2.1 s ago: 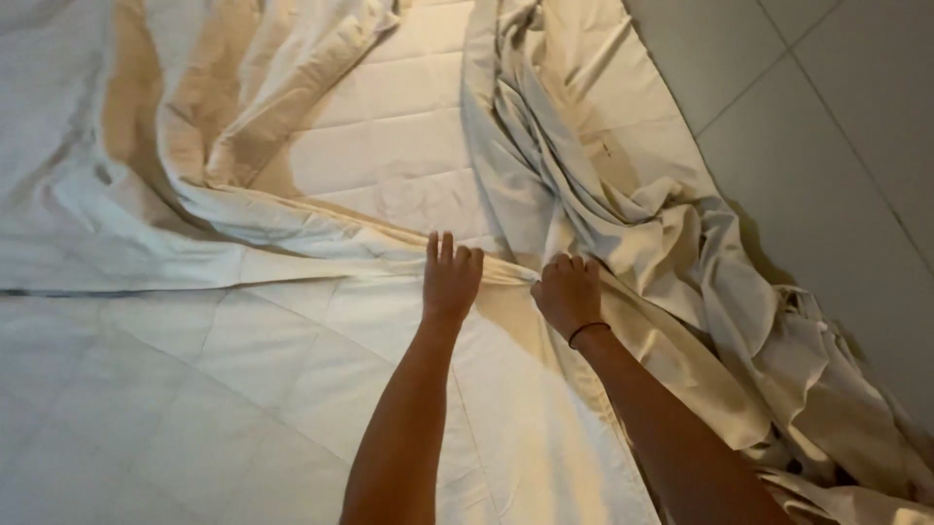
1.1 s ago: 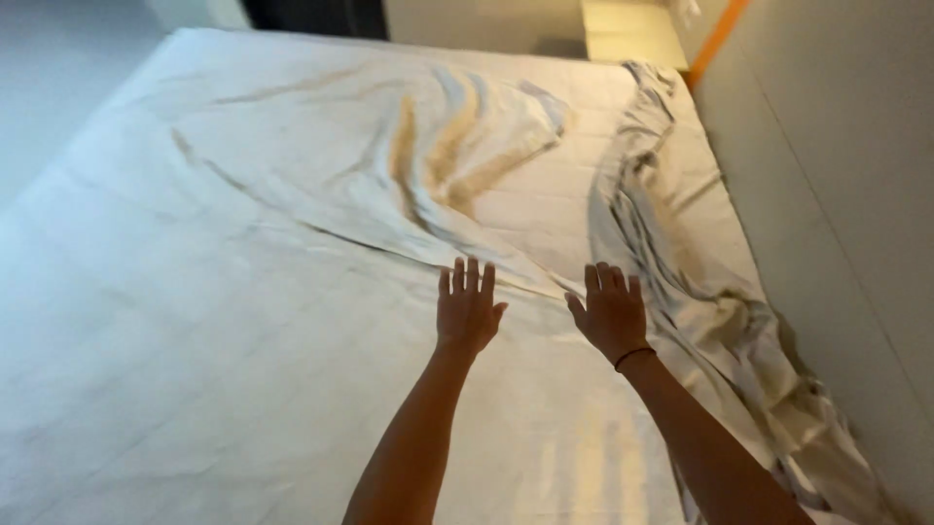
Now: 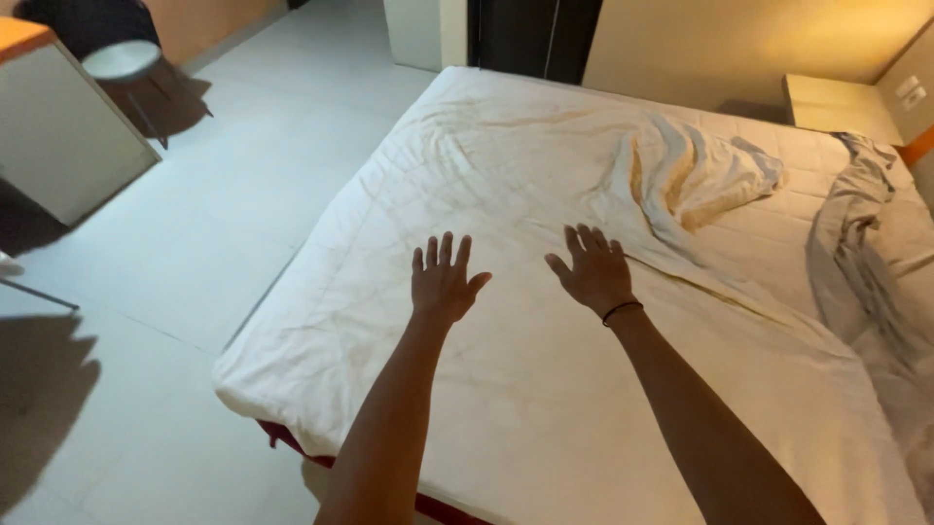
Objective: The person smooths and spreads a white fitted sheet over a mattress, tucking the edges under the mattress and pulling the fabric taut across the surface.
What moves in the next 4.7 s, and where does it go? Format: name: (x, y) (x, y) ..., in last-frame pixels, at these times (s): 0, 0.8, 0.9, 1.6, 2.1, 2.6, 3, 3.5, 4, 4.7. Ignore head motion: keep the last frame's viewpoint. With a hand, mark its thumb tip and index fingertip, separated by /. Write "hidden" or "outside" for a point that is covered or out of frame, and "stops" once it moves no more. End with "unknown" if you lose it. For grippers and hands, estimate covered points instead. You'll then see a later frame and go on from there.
left hand: (488, 273)/(465, 236) (369, 194)/(360, 160) (341, 183)/(333, 152) (255, 135)/(254, 107) (220, 106)/(222, 102) (249, 95)/(259, 71) (285, 69)/(299, 49) (352, 46)/(370, 31) (410, 16)/(429, 4) (471, 20)/(491, 9)
right hand: (547, 257)/(569, 225) (428, 188)/(451, 166) (397, 179)/(420, 157) (299, 136)/(322, 118) (274, 112)/(299, 102) (281, 92)/(307, 88) (316, 73)/(339, 70) (378, 59)/(398, 60) (430, 26)/(450, 25) (477, 28)/(492, 28)

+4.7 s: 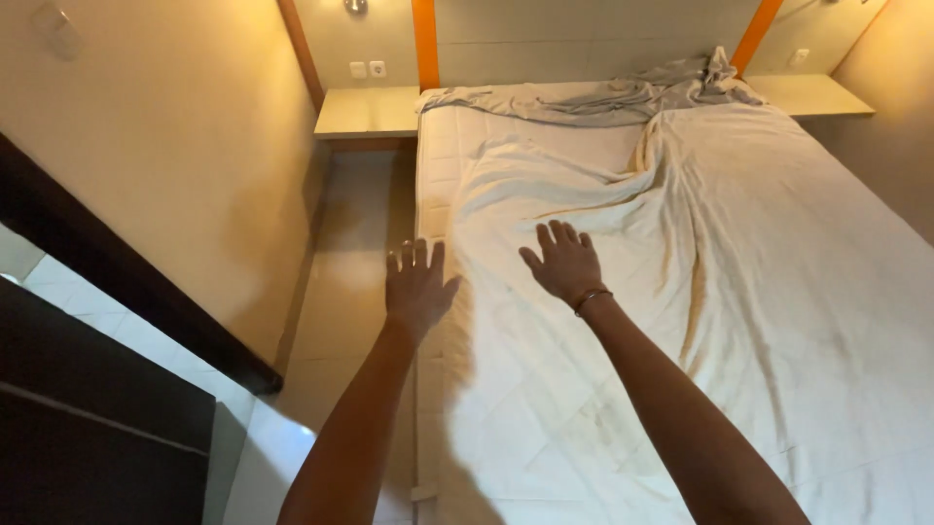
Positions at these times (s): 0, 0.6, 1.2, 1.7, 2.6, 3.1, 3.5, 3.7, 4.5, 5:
white quilted mattress cover: (693, 284) (693, 284) (693, 284) (693, 284) (693, 284) (693, 284) (693, 284) (693, 284) (573, 152) (563, 156)
left hand: (459, 277)/(436, 241) (422, 204)/(410, 173) (401, 156)/(398, 130) (428, 119)/(429, 96) (482, 89)/(494, 69) (504, 104)/(520, 87) (522, 126)/(538, 115) (521, 143)/(539, 133) (517, 147)/(526, 144) (502, 144)/(509, 143)
right hand: (522, 253)/(540, 225) (491, 197)/(512, 177) (477, 152)/(498, 139) (485, 111)/(504, 97) (506, 92)/(524, 86) (522, 93)/(540, 87) (519, 120)/(535, 114) (510, 133)/(525, 130) (503, 148)/(512, 147) (495, 157)/(503, 152)

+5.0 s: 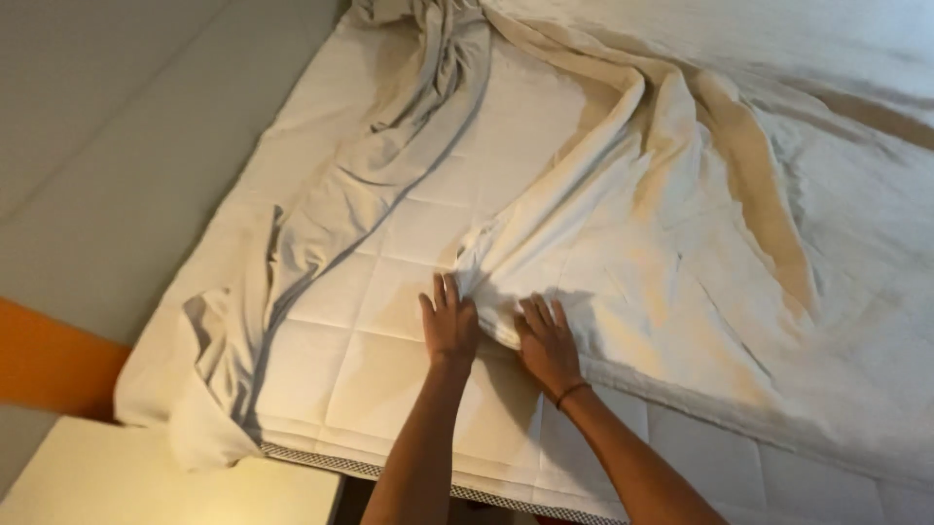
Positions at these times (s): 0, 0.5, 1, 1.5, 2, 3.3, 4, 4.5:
white quilted mattress cover: (744, 204) (737, 228) (738, 241) (719, 258) (684, 269) (791, 240) (784, 255) (697, 237)
left hand: (466, 316)/(461, 303) (465, 398)/(455, 378) (468, 408)/(454, 354) (472, 396)/(455, 364) (462, 435)/(445, 411) (673, 420)/(682, 380) (691, 455)/(672, 436) (800, 446)/(804, 414)
right hand: (523, 340)/(520, 320) (512, 435)/(519, 387) (505, 457)/(509, 384) (520, 420)/(519, 387) (523, 458)/(528, 432) (729, 422)/(761, 386) (779, 474)/(801, 453) (876, 459)/(882, 443)

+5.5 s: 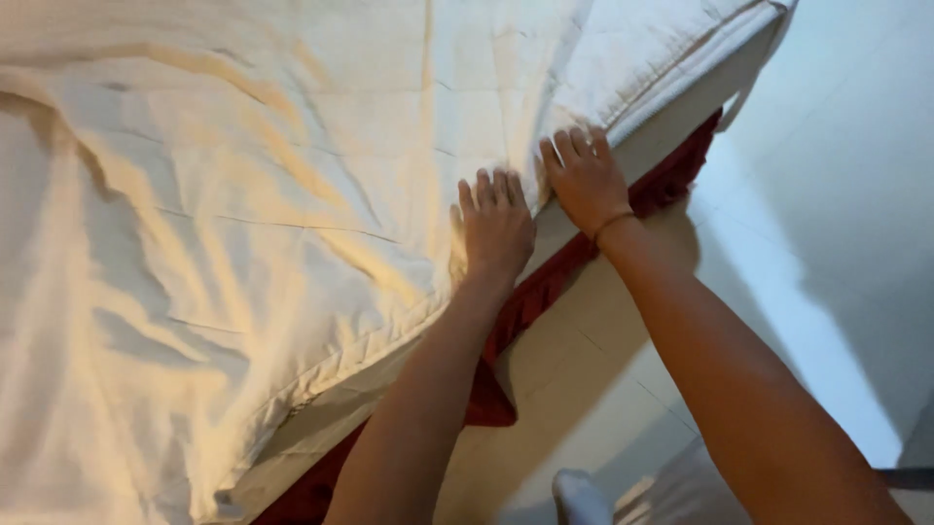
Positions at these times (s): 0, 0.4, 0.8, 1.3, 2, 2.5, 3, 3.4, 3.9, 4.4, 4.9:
white quilted mattress cover: (277, 175) (286, 158) (300, 150) (329, 122) (391, 79) (351, 112) (376, 89) (376, 89) (376, 89) (274, 151) (220, 176)
left hand: (526, 221)/(508, 174) (524, 188)/(518, 154) (561, 202)/(550, 170) (578, 197)/(576, 153) (613, 136)/(607, 111) (650, 132)/(629, 109) (378, 141)/(349, 105) (281, 183)/(230, 143) (32, 336)/outside (42, 400)/(3, 408) outside
right hand: (558, 168)/(551, 141) (557, 165)/(550, 133) (599, 163)/(589, 144) (665, 122)/(662, 94) (646, 119)/(628, 93) (668, 107)/(665, 98) (463, 109)/(447, 86) (330, 156)/(320, 113) (159, 279)/(151, 240) (34, 385)/(64, 334) outside

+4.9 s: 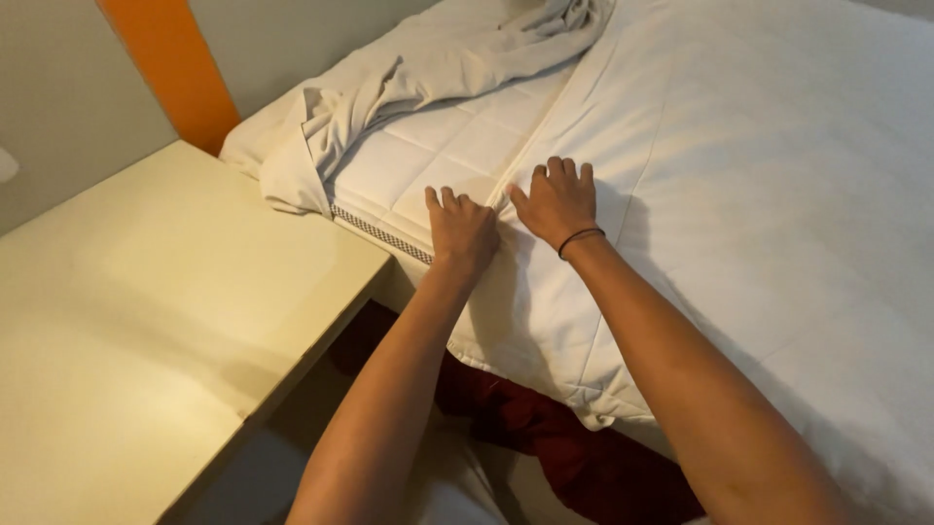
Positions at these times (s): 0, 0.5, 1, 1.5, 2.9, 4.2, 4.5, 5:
white quilted mattress cover: (759, 219) (773, 244) (751, 233) (763, 256) (727, 304) (685, 158) stops
left hand: (489, 233)/(474, 221) (465, 220)/(448, 205) (495, 226)/(459, 215) (481, 231)/(472, 221) (496, 324)/(494, 271) (431, 195)/(390, 140) (404, 107)/(355, 45) outside
right hand: (508, 189)/(540, 178) (503, 217)/(529, 199) (506, 218)/(495, 189) (496, 212)/(492, 207) (519, 328)/(539, 283) (481, 184)/(494, 136) (472, 75)/(479, 21) outside

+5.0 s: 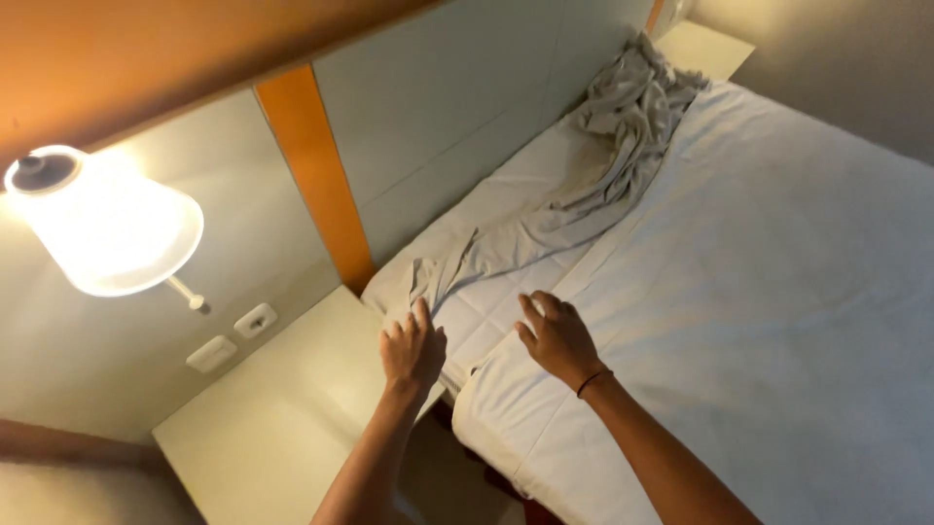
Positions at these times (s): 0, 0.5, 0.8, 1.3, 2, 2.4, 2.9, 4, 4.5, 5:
beige fitted sheet: (584, 190) (584, 190) (584, 190) (575, 198) (576, 197) (580, 203) (582, 200) (599, 244) (591, 248) (589, 257)
left hand: (441, 326)/(420, 295) (432, 276)/(421, 259) (441, 275)/(417, 256) (424, 285)/(416, 281) (477, 338)/(469, 328) (493, 371)/(481, 357) (465, 315)/(440, 308) (547, 425)/(537, 411) (649, 417)/(631, 382) (689, 413)/(683, 410)
right hand: (519, 322)/(525, 293) (494, 250)/(490, 226) (487, 252)/(478, 233) (469, 243)/(446, 228) (521, 309)/(516, 302) (534, 356)/(539, 348) (513, 280)/(503, 261) (644, 397)/(645, 389) (678, 384)/(665, 360) (689, 343)/(672, 327)

